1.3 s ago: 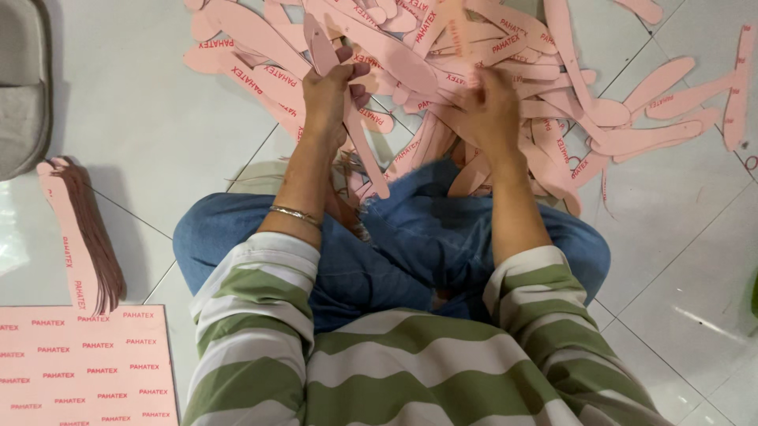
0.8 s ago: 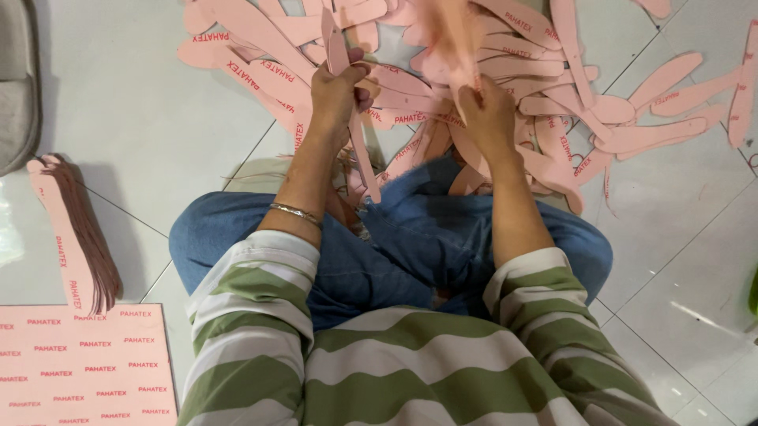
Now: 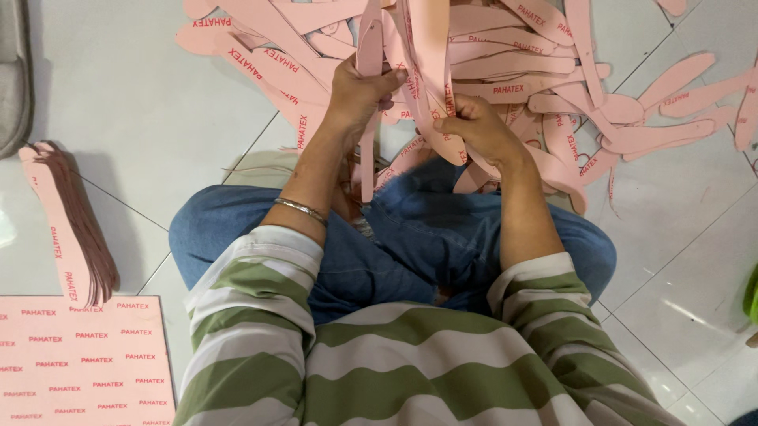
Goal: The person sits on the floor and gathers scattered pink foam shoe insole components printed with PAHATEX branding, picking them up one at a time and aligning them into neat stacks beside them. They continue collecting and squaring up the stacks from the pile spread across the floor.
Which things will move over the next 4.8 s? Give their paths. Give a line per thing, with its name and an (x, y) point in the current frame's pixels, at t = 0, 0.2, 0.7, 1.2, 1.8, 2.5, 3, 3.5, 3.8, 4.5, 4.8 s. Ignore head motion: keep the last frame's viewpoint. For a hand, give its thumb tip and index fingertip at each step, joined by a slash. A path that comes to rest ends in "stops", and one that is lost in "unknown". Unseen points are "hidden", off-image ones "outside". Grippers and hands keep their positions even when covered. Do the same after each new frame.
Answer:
small stack of pink insoles: (370, 89) (363, 78) (341, 74) (344, 75) (346, 75) (426, 114) (377, 52) (350, 50) (367, 51) (347, 55) (347, 54)
pink foam insole: (431, 53) (428, 49) (429, 35) (390, 58) (412, 52) (462, 52) (454, 63) (448, 63) hidden hidden hidden
pink PAHATEX-printed insole: (417, 85) (411, 86) (390, 91) (390, 91) (390, 91) (390, 91) (390, 91) (390, 91) hidden hidden hidden
left hand: (404, 71)/(396, 68) (395, 67)/(390, 62) (361, 40)/(346, 33) (363, 40)/(354, 40) (367, 38)/(350, 28) (433, 105)/(442, 85) (398, 54)/(405, 42) (381, 44)/(385, 42) (396, 70)/(394, 58) (372, 61)/(373, 51) (372, 60)/(372, 49)
right hand: (438, 126)/(428, 115) (442, 108)/(432, 104) (482, 77)/(473, 55) (434, 118)/(437, 85) (454, 95)/(444, 90) (476, 86)/(458, 75) (464, 84)/(458, 68) (456, 90)/(452, 70) (466, 99)/(469, 79) (473, 98)/(483, 79) (488, 113)/(545, 91)

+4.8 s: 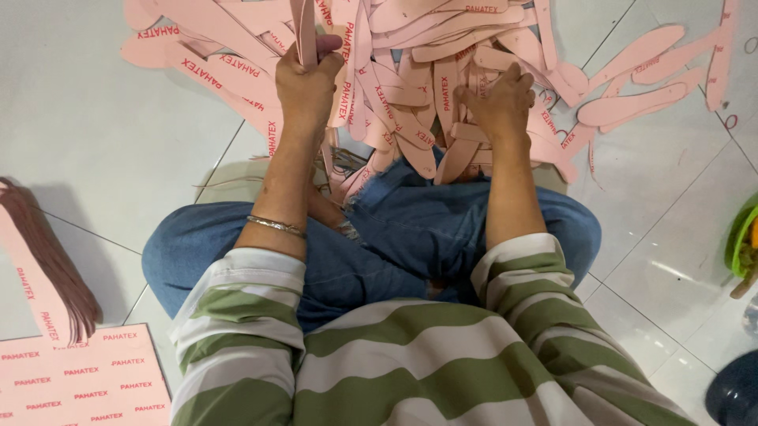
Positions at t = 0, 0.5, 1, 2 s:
small stack of pink insoles: (308, 50) (309, 50) (320, 55) (352, 89)
loose bunch of pink insoles: (500, 53) (519, 28) (653, 69) (485, 55)
left hand: (335, 53)/(334, 41) (336, 53)/(335, 41) (347, 54)/(346, 41) (345, 52)/(366, 36)
right hand: (462, 95)/(516, 67) (483, 78)/(530, 35) (616, 70)/(701, 23) (466, 103)/(477, 82)

